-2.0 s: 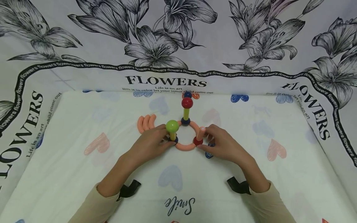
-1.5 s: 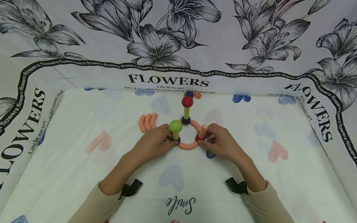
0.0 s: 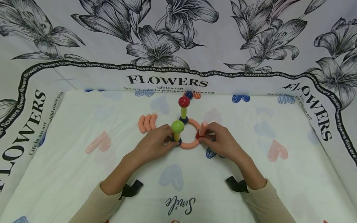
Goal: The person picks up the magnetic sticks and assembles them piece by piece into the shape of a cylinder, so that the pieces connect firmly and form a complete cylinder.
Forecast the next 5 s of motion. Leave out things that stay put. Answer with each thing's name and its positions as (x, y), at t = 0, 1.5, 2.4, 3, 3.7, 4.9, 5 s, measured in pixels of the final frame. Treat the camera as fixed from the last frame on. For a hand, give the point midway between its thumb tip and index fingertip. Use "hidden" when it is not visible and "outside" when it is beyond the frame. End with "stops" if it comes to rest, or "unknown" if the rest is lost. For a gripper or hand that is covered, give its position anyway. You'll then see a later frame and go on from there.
curved peach magnetic stick: (153, 121) hidden (160, 120) (160, 117) (163, 106) (173, 111) (173, 111)
left hand: (173, 143) (154, 123) (158, 117) (161, 115) (163, 100) (169, 105) (170, 105)

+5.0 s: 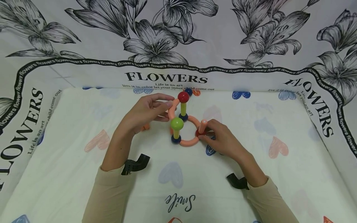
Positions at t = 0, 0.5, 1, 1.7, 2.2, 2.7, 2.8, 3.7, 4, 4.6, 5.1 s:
curved peach magnetic stick: (172, 108) (172, 109) (171, 109) (171, 109) (171, 111) (169, 113) (168, 114) (166, 116) stops
left hand: (169, 103) (170, 103) (167, 102) (179, 117) (179, 119) (174, 119) (173, 120) (168, 121) (168, 120) stops
right hand: (196, 137) (196, 137) (196, 137) (197, 137) (197, 135) (195, 132) (194, 131) (200, 102) (191, 96) (182, 96) (184, 95)

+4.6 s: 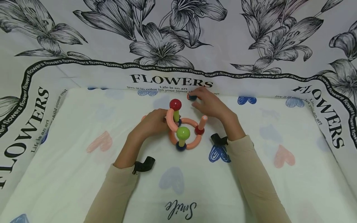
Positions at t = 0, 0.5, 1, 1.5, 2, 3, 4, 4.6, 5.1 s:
curved peach magnetic stick: (170, 120) (170, 120) (170, 120) (170, 120) (170, 120) (170, 120) (170, 119) (171, 120) (176, 125)
dark blue magnetic ball: (193, 97) (195, 98) (196, 99) (203, 103) (210, 106) (207, 115) (206, 114) (207, 112) (206, 107)
right hand: (187, 99) (189, 99) (190, 100) (197, 104) (206, 109) (201, 117) (197, 132) (196, 132) (196, 127)

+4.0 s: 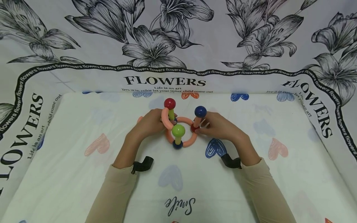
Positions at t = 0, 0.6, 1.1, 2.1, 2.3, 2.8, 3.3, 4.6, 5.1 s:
curved peach magnetic stick: (165, 118) (166, 120) (171, 124) (184, 132) (184, 132) (183, 133) (185, 132) (196, 130) (196, 130)
curved peach magnetic stick: hidden hidden hidden hidden hidden (145, 119) (145, 119) (147, 119) (152, 122)
dark blue magnetic ball: (200, 111) (200, 110) (199, 105) (195, 103) (195, 103) (194, 103) (191, 102) (183, 101) (183, 101)
left hand: (171, 121) (169, 122) (166, 123) (165, 125) (167, 123) (171, 124) (167, 127) (143, 121) (148, 121)
right hand: (192, 130) (191, 130) (191, 125) (197, 120) (201, 129) (191, 142) (190, 140) (195, 132) (195, 132)

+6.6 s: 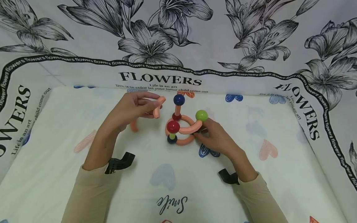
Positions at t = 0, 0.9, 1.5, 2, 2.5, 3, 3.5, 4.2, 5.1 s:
curved peach magnetic stick: (157, 106) (164, 109) (165, 110) (167, 111) (166, 111) (166, 111) (166, 111) (166, 113) (166, 118)
left hand: (156, 100) (162, 102) (162, 103) (162, 104) (164, 112) (173, 122) stops

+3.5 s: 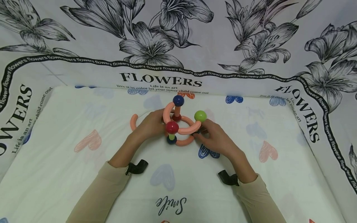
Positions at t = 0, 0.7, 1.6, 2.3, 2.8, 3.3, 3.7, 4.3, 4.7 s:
curved peach magnetic stick: (190, 130) (191, 130) (194, 129) (194, 129) (194, 129) (195, 129) (197, 123) (202, 112) (202, 109)
curved peach magnetic stick: (166, 111) (166, 113) (166, 118) (166, 118) (165, 118) (166, 120) (167, 123) (176, 125) (180, 125)
dark blue magnetic ball: (178, 100) (178, 101) (174, 103) (173, 103) (173, 103) (172, 105) (168, 106) (169, 109) (169, 111)
left hand: (172, 121) (173, 122) (171, 123) (170, 122) (172, 122) (171, 122) (167, 120) (165, 125) (165, 129)
right hand: (190, 132) (191, 131) (191, 129) (188, 139) (172, 145) (172, 143) (175, 144) (185, 139) (187, 133)

